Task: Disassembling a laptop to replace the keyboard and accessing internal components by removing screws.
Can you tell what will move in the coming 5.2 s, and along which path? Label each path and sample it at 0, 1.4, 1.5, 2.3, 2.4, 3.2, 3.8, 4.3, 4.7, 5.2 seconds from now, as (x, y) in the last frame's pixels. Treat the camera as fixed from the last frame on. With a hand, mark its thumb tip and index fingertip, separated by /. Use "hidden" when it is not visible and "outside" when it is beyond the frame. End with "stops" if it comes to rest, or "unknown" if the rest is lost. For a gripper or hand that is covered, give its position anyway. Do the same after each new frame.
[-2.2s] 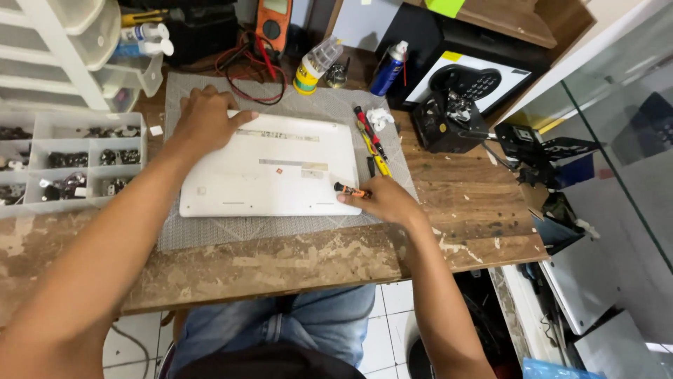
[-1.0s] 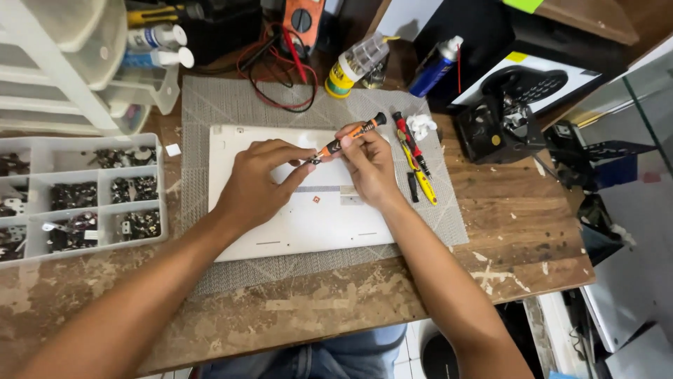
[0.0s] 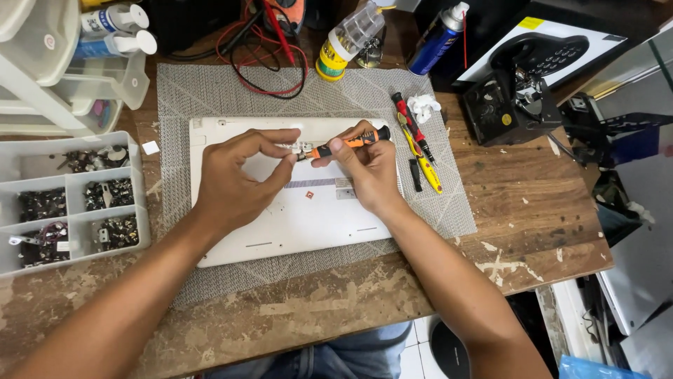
orange and black precision screwdriver: (345, 144) (371, 124) (393, 111) (423, 104) (419, 108) (405, 117) (403, 117) stops
white laptop: (294, 187) (294, 187) (299, 191) (290, 210) stops
left hand: (291, 157)/(290, 158) (307, 182)/(296, 121) (308, 174)/(300, 125) (350, 163)/(336, 141) (351, 158)/(335, 141) (353, 154)/(355, 142) (351, 153)/(363, 147) stops
right hand: (335, 143)/(338, 145) (369, 119)/(379, 98) (390, 106)/(417, 75) (415, 111)/(462, 70) (409, 117)/(455, 73) (397, 127)/(429, 88) (394, 129)/(426, 90) (386, 135)/(411, 97) (382, 135)/(423, 101) (387, 128)/(421, 103)

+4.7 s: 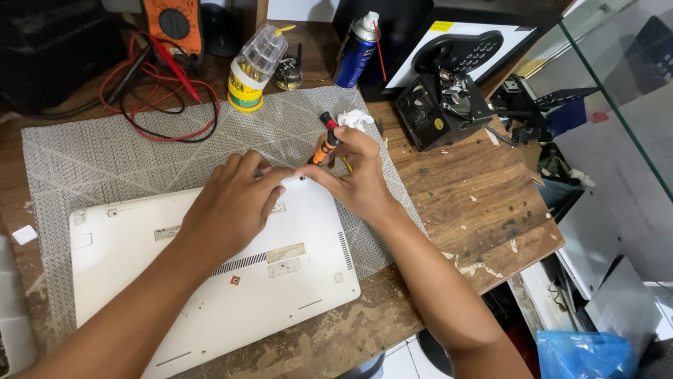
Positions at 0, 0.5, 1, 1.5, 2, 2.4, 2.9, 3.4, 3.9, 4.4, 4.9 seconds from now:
right hand: (304, 169)/(336, 129) (309, 161)/(336, 131) (312, 168)/(335, 125) (306, 167)/(334, 131) (302, 168)/(321, 124) (303, 171)/(315, 128) (302, 172)/(321, 135) (302, 164)/(325, 129) (308, 171)/(322, 129) (304, 166)/(331, 125) (296, 169)/(320, 126)

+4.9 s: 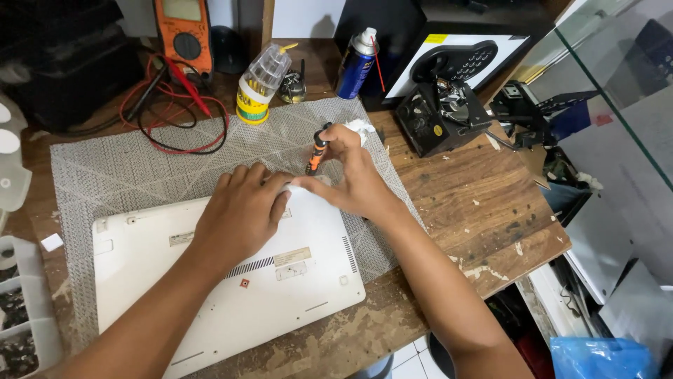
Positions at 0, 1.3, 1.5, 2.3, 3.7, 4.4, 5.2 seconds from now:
orange and black precision screwdriver: (316, 158) (318, 160) (321, 157) (329, 163) (345, 149) (343, 149) (340, 150)
left hand: (283, 197)/(287, 182) (284, 197)/(287, 181) (283, 197)/(288, 183) (285, 201)/(292, 181) (290, 189)/(300, 183) (290, 190)/(299, 179) (290, 190)/(297, 169)
right hand: (301, 175)/(322, 134) (306, 179)/(322, 136) (304, 173)/(334, 137) (317, 174)/(346, 139) (335, 153)/(380, 119) (330, 157)/(381, 125) (325, 163)/(380, 127)

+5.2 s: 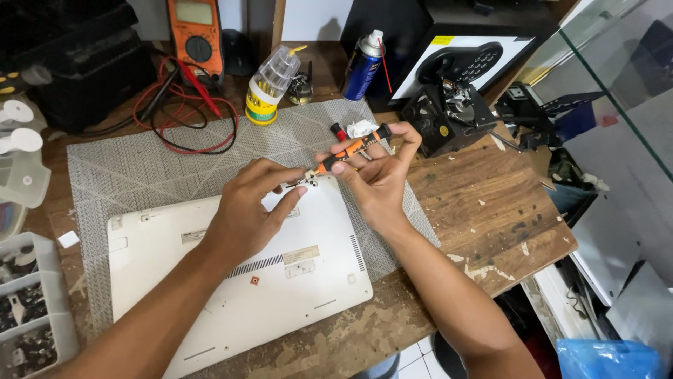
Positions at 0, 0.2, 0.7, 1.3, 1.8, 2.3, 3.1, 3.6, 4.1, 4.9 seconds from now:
orange and black precision screwdriver: (349, 151) (351, 149) (352, 148) (340, 150) (296, 177) (247, 158) (154, 169) (149, 169) (148, 177) (153, 178)
left hand: (300, 190)/(308, 170) (301, 195)/(301, 162) (295, 186)/(297, 181) (294, 196)/(288, 173) (179, 248)/(136, 210) (160, 241)/(122, 206) (169, 245)/(150, 212) (166, 245)/(144, 211) (164, 244)/(142, 210) (169, 243)/(148, 213)
right hand: (334, 164)/(389, 128) (338, 160)/(393, 124) (340, 160)/(394, 125) (334, 156)/(382, 123) (294, 179)/(324, 145) (244, 167)/(267, 116) (157, 185)/(156, 120) (152, 192)/(147, 128) (151, 194)/(146, 134) (159, 196)/(154, 142)

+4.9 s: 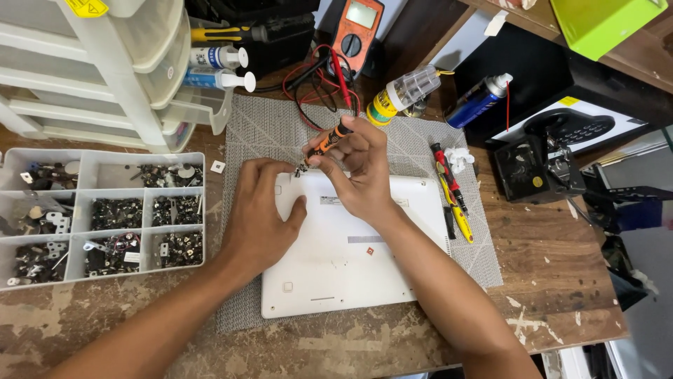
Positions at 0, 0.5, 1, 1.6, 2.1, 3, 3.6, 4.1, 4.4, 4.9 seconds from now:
orange and black precision screwdriver: (325, 143) (323, 146) (316, 150) (311, 155) (309, 152) (311, 157) (316, 151) stops
left hand: (297, 200)/(292, 170) (297, 201)/(291, 171) (298, 201)/(292, 174) (299, 201)/(292, 173) (298, 202)/(284, 163) (299, 206)/(289, 164) (300, 205)/(288, 167) (299, 203)/(287, 165) (301, 187)/(293, 171) (301, 188)/(294, 172)
right hand: (316, 159)/(346, 115) (314, 164)/(339, 121) (306, 167)/(339, 128) (304, 171)/(325, 134) (302, 167)/(322, 135) (294, 173)/(325, 141) (299, 167)/(334, 135) (301, 168)/(328, 139) (300, 167)/(336, 136) (297, 165)/(332, 135)

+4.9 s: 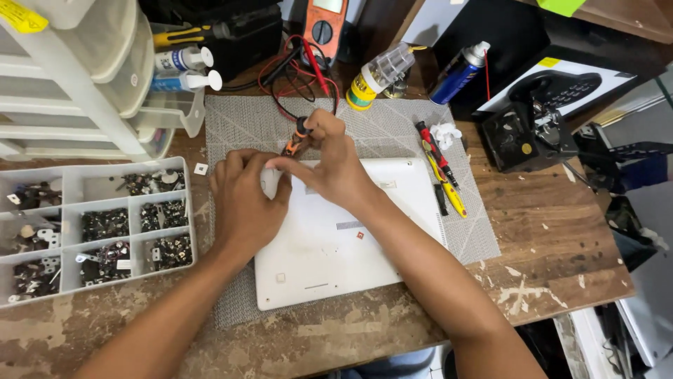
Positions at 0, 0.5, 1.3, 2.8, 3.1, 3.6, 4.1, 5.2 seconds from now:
orange and black precision screwdriver: (293, 143) (292, 148) (433, 153) (405, 178) (401, 173) (401, 175) (400, 176) (407, 169)
white laptop: (348, 228) (348, 228) (348, 229) (347, 196) stops
left hand: (287, 181)/(278, 166) (288, 178)/(278, 161) (288, 174)/(280, 157) (361, 201)/(367, 190) (366, 210)/(372, 189) (358, 201)/(369, 185) (356, 198)/(368, 185) (345, 180)/(347, 181)
right hand: (276, 158)/(306, 124) (278, 164)/(304, 131) (435, 167)/(435, 170) (410, 164)/(396, 170) (409, 166)/(397, 163) (408, 177)/(409, 157) (400, 178)/(413, 145) (408, 169)/(429, 145)

